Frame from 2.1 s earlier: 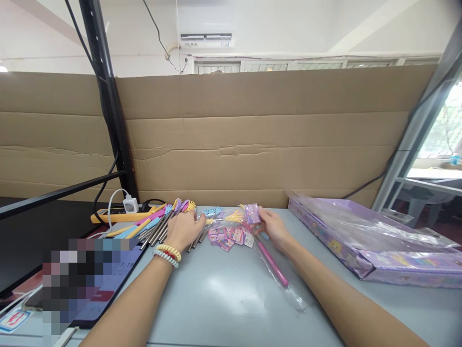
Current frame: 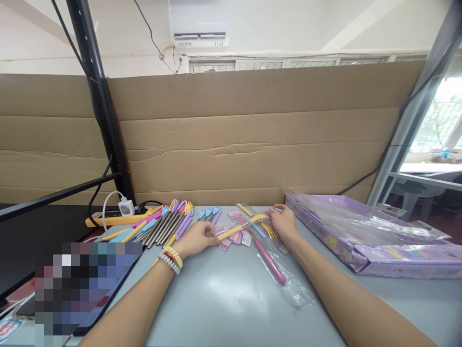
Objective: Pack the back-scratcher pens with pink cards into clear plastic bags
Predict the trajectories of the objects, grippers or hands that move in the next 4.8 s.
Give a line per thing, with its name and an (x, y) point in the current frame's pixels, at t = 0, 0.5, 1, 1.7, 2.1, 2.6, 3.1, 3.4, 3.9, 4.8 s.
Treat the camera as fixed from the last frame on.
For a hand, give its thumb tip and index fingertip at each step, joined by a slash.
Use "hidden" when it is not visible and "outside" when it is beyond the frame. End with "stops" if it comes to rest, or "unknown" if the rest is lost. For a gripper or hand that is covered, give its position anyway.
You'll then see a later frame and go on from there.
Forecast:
yellow back-scratcher pen in clear bag: (243, 227) (242, 222) (245, 219) (210, 214) (229, 219) (237, 225) (234, 226) (232, 214) (215, 205) (224, 205)
left hand: (221, 241)/(214, 239) (218, 237)/(211, 220) (214, 216)/(208, 218) (176, 195)/(176, 204) (211, 212)/(204, 218) (226, 235)/(214, 234) (223, 247)/(218, 247) (222, 240)/(218, 239) (233, 237)/(226, 235) (233, 230)/(229, 249)
right hand: (271, 213)/(272, 206) (272, 214)/(274, 210) (269, 211)/(272, 210) (251, 218)/(250, 220) (261, 211)/(268, 209) (262, 207)/(275, 203) (258, 207)/(269, 198) (258, 205)/(265, 201) (225, 241)/(224, 238) (239, 222)/(242, 224)

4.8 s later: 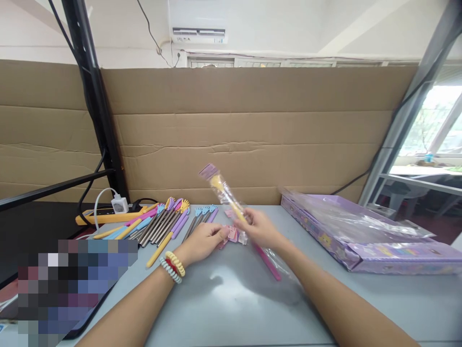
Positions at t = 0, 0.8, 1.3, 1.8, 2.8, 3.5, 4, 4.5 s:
yellow back-scratcher pen in clear bag: (229, 200) (288, 211) (293, 220) stops
yellow back-scratcher pen in clear bag: (253, 217) (253, 217) (253, 217) (252, 219) (246, 237) (218, 190) (210, 196) (229, 209)
left hand: (230, 228)/(225, 247) (226, 242)/(221, 247) (224, 242)/(220, 246) (221, 240)/(216, 245) (212, 215)/(211, 208) (221, 219)/(220, 222) (226, 219)/(229, 220) (226, 217)/(233, 223)
right hand: (236, 221)/(239, 222) (273, 220)/(278, 210) (273, 220)/(275, 219) (257, 225)/(261, 225) (255, 244)/(255, 243) (250, 210)/(245, 213) (219, 234)/(226, 233) (233, 227)/(237, 222)

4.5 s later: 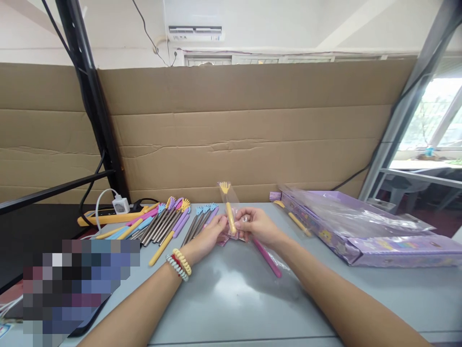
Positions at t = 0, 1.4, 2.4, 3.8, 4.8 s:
yellow back-scratcher pen in clear bag: (229, 206) (279, 214) stops
pink back-scratcher pen in clear bag: (259, 247) (259, 247) (262, 247) (196, 209) (212, 217)
left hand: (227, 215)/(234, 221) (226, 227)/(225, 228) (221, 242)/(216, 237) (190, 200)/(190, 205) (210, 208)/(208, 213)
right hand: (234, 225)/(238, 220) (271, 223)/(269, 220) (254, 239)/(260, 239) (242, 215)/(246, 227) (237, 239)/(230, 227)

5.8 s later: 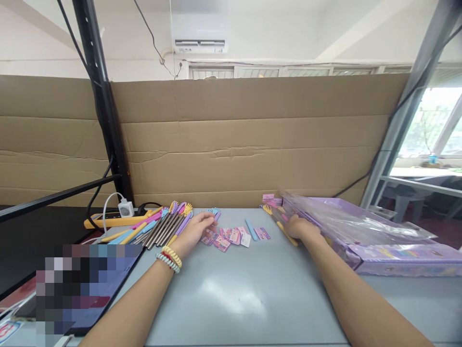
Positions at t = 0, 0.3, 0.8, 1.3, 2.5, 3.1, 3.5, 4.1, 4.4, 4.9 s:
blue back-scratcher pen with metal shaft: (209, 222) (209, 222) (209, 222) (209, 222) (209, 222) (208, 224) (223, 210) (259, 224) (260, 229) (260, 232)
purple pen handle sleeve: (217, 217) (217, 217) (217, 217) (217, 217) (217, 217) (217, 217) (217, 217) (217, 217) (217, 217) (220, 226)
left hand: (215, 218)/(216, 218) (217, 227)/(217, 224) (220, 244)/(216, 235) (218, 243)/(215, 236) (200, 224)/(204, 224) (209, 230)/(203, 235) (216, 223)/(212, 231) (223, 234)/(221, 227) (220, 239)/(216, 231) (215, 231)/(212, 237)
right hand: (284, 222)/(291, 221) (269, 223)/(277, 214) (241, 232)/(240, 224) (242, 239)/(242, 231) (246, 230)/(246, 224) (250, 232)/(257, 236) (244, 223)/(248, 227) (242, 218)/(231, 224) (236, 228)/(232, 224) (236, 230)/(234, 228)

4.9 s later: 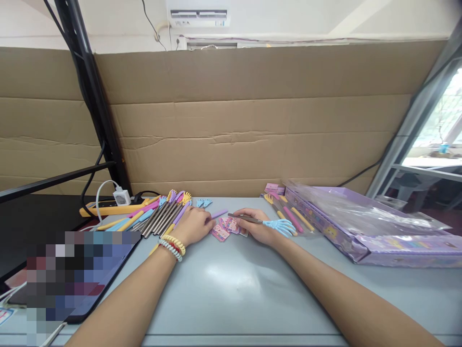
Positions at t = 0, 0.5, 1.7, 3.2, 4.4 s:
left hand: (214, 220)/(210, 226) (208, 218)/(212, 209) (216, 211)/(218, 208) (223, 226)/(220, 230) (221, 223)/(222, 226)
right hand: (235, 220)/(233, 217) (236, 221)/(232, 219) (241, 211)/(233, 221) (240, 212)/(231, 227) (246, 208)/(237, 219)

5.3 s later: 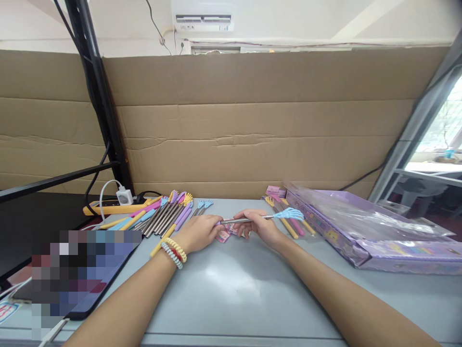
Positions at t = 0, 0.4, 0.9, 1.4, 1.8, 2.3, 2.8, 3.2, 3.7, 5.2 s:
purple pen handle sleeve: (219, 224) (212, 211) (223, 210) (220, 222) (225, 220) (218, 224) (218, 226) (219, 226) (218, 227) (225, 227)
left hand: (221, 226)/(223, 226) (215, 210)/(217, 209) (214, 218)/(214, 219) (225, 224)/(212, 233) (218, 226)/(230, 219) (226, 226)/(217, 234) (227, 228)/(215, 238) (226, 228)/(215, 238) (227, 228)/(214, 238) (229, 230)/(224, 237)
right hand: (243, 213)/(235, 220) (248, 207)/(239, 212) (248, 207)/(239, 212) (245, 209)/(237, 216) (242, 212)/(233, 221) (243, 213)/(233, 223) (241, 215)/(231, 225) (241, 214)/(230, 225) (242, 214)/(232, 225) (235, 224)/(230, 229)

